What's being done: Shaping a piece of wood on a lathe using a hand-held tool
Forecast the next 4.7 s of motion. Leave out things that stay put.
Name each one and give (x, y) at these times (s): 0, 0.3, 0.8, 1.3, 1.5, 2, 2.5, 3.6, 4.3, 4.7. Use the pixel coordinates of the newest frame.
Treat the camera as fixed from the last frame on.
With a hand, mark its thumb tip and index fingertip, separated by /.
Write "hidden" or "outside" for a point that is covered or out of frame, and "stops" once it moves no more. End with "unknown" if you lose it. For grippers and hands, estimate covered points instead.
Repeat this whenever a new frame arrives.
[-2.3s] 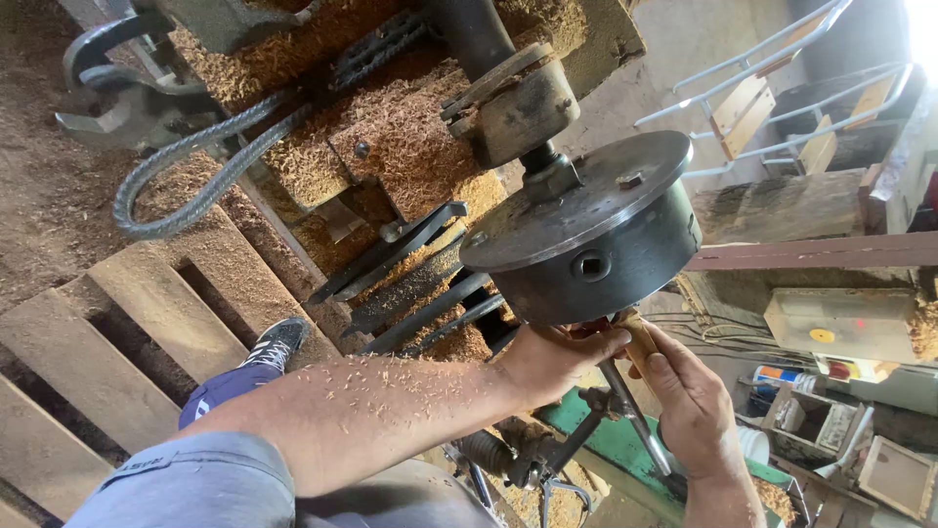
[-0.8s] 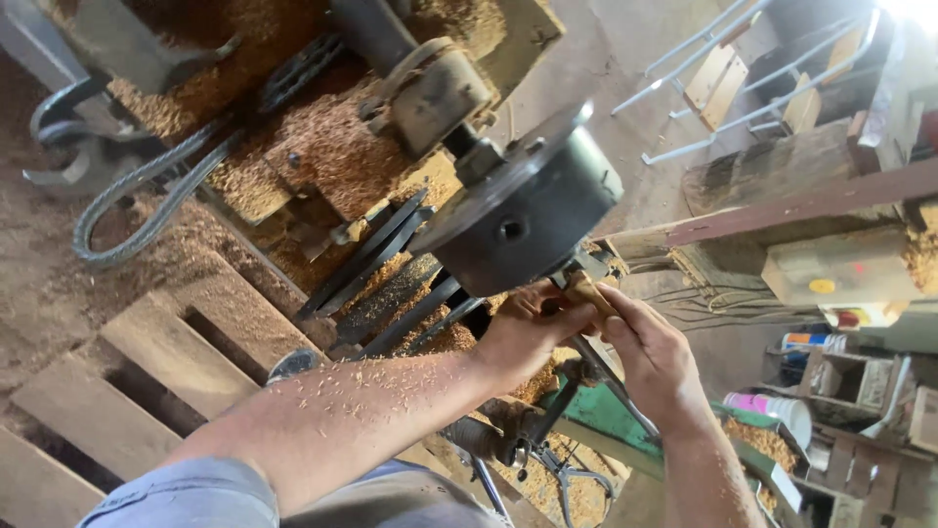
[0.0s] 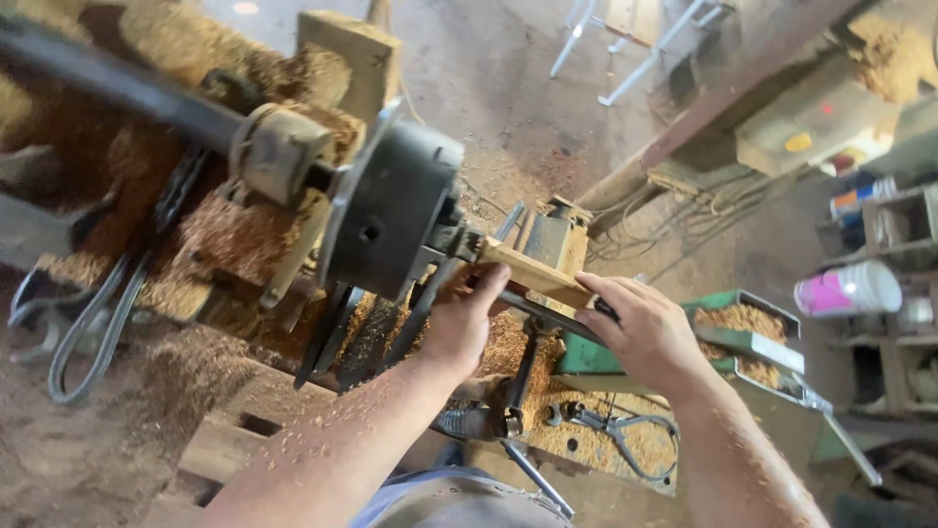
rectangular wooden blank: (535, 274) (542, 274) (552, 279) (573, 288) (595, 304) (600, 306) (597, 307) (604, 301) stops
left hand: (503, 270)/(500, 272) (508, 266)/(509, 272) (589, 355)/(583, 351) (616, 280)/(581, 284) (615, 275)/(581, 282) (611, 275)/(584, 289) (610, 273)/(578, 295) (609, 268)/(585, 288) stops
right hand: (581, 317)/(580, 279) (584, 310)/(586, 275) (596, 318)/(598, 282) (602, 320)/(601, 286) (603, 322)/(600, 287) (607, 327)/(606, 289) (630, 510)/(630, 476) (819, 450)/(822, 408) (866, 396)/(848, 362) (837, 385)/(817, 357)

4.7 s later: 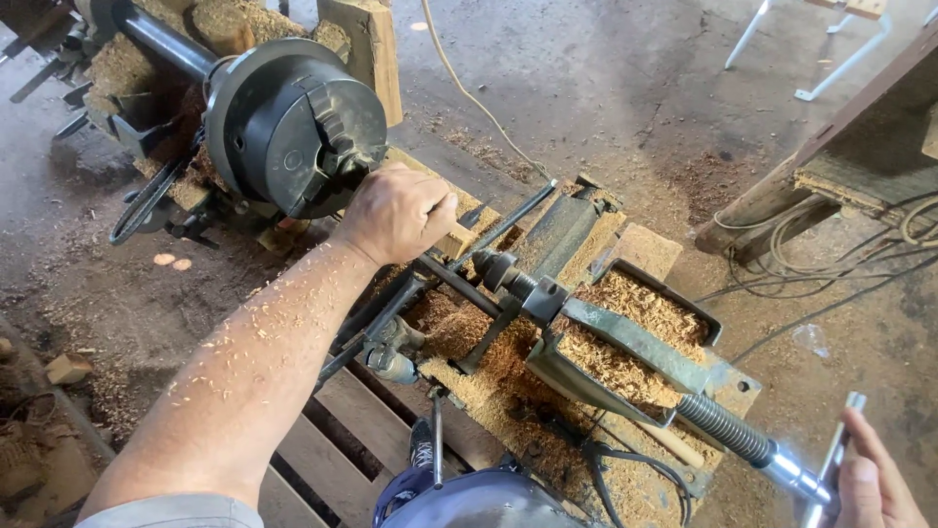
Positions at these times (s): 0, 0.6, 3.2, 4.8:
right hand: (858, 460)/(852, 416) (876, 461)/(807, 432) unknown

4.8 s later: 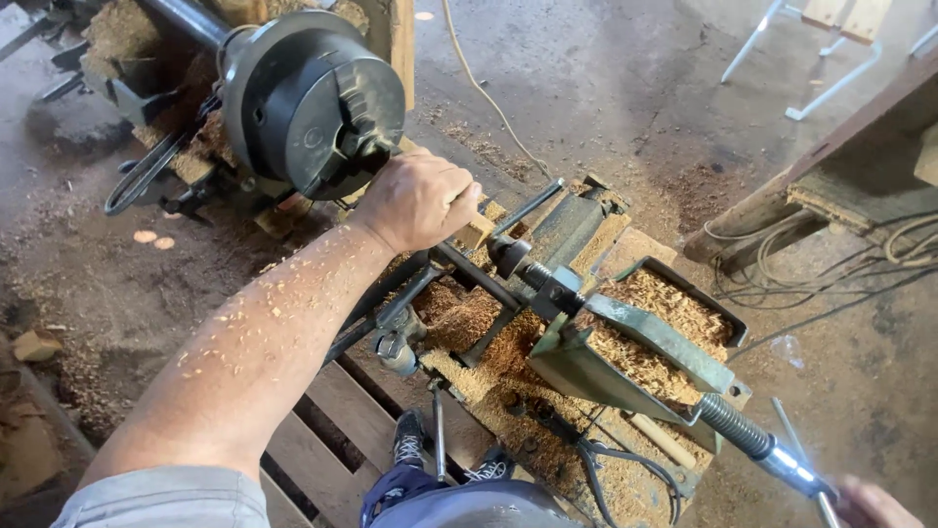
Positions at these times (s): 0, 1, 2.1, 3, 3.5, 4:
rectangular wooden blank: (467, 226) (453, 223) (420, 200) (430, 208) (429, 205) (410, 200)
left hand: (477, 181)/(456, 206) (456, 212)/(441, 208) (429, 238)/(420, 226) (443, 249)/(447, 208) (445, 253)/(447, 205) (420, 272)/(427, 219)
right hand: (888, 499)/(884, 478) (854, 502)/(810, 455) (840, 489)/(801, 459) (839, 491)/(799, 462) (838, 490)/(798, 461) (838, 485)/(790, 462)

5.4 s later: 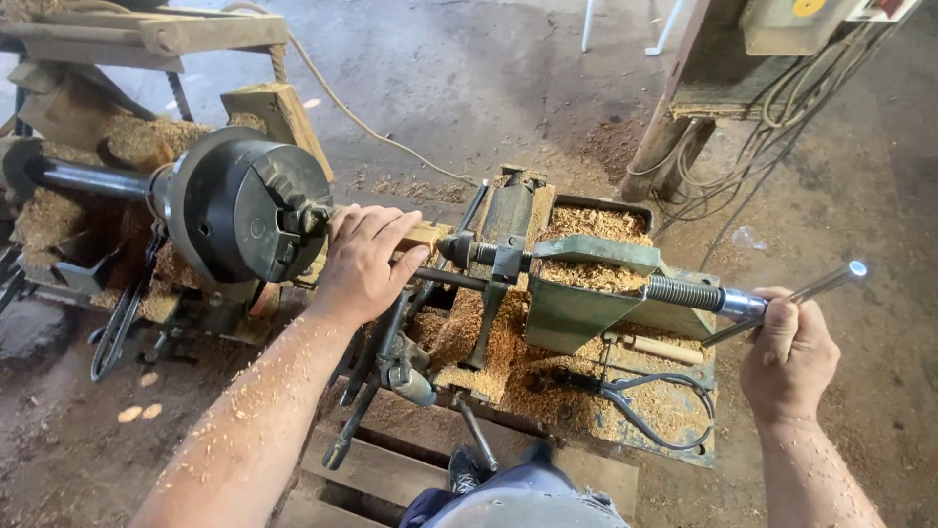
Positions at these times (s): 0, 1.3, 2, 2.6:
rectangular wooden blank: (413, 232) (371, 230) stops
left hand: (422, 252)/(416, 214) (406, 211)/(403, 232) stops
right hand: (787, 297)/(753, 298) (735, 295)/(722, 299) (759, 285)/(735, 287) (759, 280)/(732, 289)

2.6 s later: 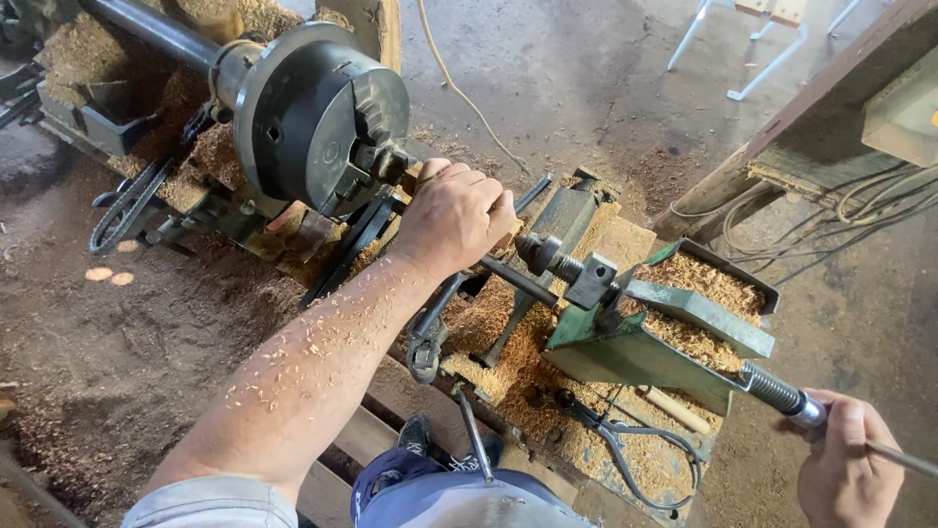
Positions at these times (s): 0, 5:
steel tailstock screw with T-handle: (821, 418) (877, 425)
round black lathe chuck: (322, 120) (345, 125)
left hand: (508, 194)/(489, 216) (243, 182)/(230, 169)
right hand: (848, 400)/(807, 394) (824, 383)/(831, 398)

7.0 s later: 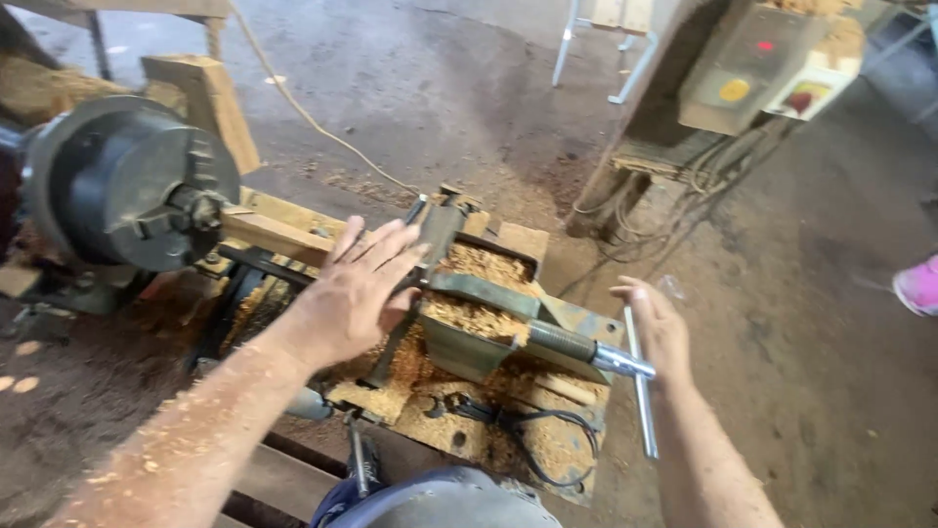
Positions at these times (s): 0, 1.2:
steel tailstock screw with T-handle: (636, 367) (660, 360)
left hand: (417, 295)/(426, 255) (380, 300)/(394, 291)
right hand: (637, 290)/(614, 290) (714, 281)/(710, 299)

